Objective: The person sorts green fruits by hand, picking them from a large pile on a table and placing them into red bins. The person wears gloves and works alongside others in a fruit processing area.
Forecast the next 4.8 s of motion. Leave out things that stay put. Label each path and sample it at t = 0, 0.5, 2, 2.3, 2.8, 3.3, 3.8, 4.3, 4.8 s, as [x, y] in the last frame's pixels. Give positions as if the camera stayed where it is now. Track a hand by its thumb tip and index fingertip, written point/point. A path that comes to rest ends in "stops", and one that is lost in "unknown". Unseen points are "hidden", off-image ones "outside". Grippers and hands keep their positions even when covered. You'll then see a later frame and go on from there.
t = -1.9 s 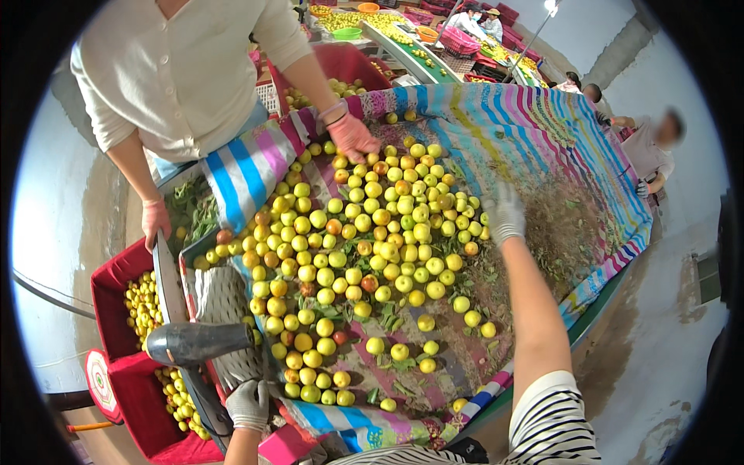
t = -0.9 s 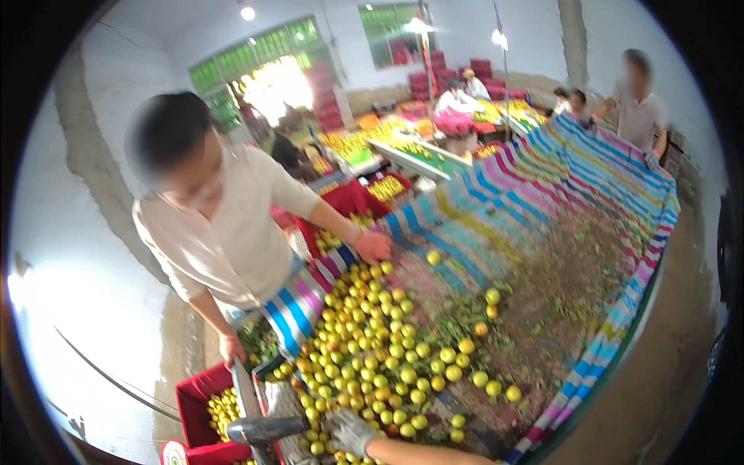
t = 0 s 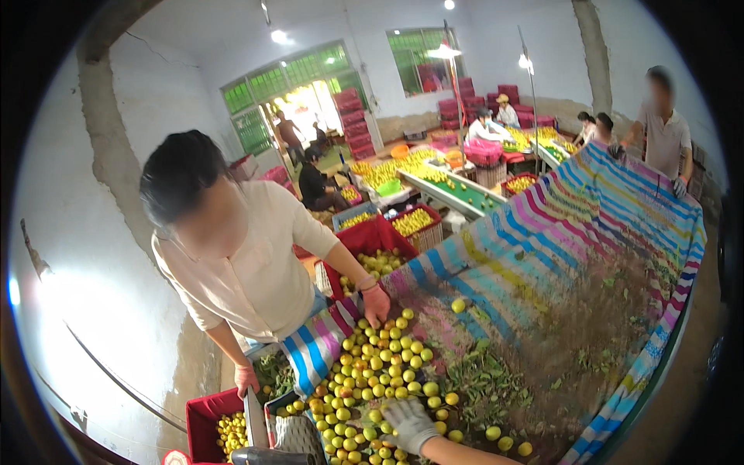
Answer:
pile of yellow-green fruits: [374, 389] [387, 426] [387, 426] [386, 432] [386, 440] [379, 432] [383, 437] [370, 444] [378, 435]
right hand: [381, 437]/[385, 409] [444, 317]/[455, 298] [508, 446]/[525, 418] outside outside outside [424, 400]/[436, 375] outside outside

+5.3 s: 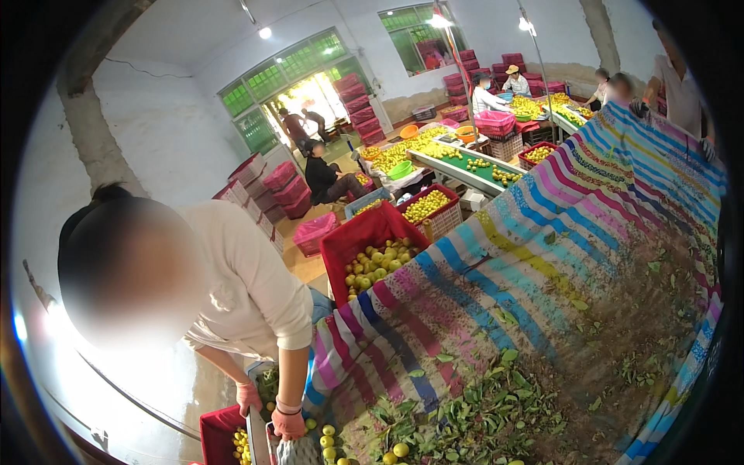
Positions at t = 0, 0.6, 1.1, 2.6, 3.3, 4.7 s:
pile of yellow-green fruits: [372, 456] [372, 456] [372, 456] [372, 456] [372, 456] outside

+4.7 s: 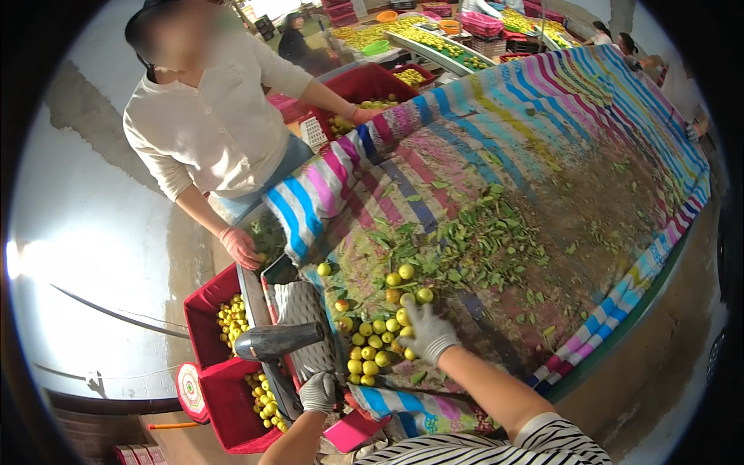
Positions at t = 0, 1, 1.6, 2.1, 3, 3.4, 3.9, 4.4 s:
striped plastic tarp: [506, 227] [506, 227] [506, 227] [506, 227] [506, 227] [513, 212] [507, 205] [524, 219]
pile of yellow-green fruits: [381, 331] [380, 372] [381, 370] [340, 348] hidden hidden hidden hidden
left hand: [329, 376]/[332, 379] [339, 380]/[339, 384] [341, 377]/[341, 379] [342, 375]/[341, 379] [345, 369]/[345, 375] [351, 371]/[351, 372] [288, 235]/[292, 232] [337, 189]/[331, 190]
right hand: [402, 337]/[410, 299] [328, 296]/[317, 277] [400, 367]/[377, 352] [350, 349]/[336, 334] [395, 386]/[390, 367] [409, 391]/[412, 384] [450, 388]/[457, 396] [437, 402]/[438, 401]

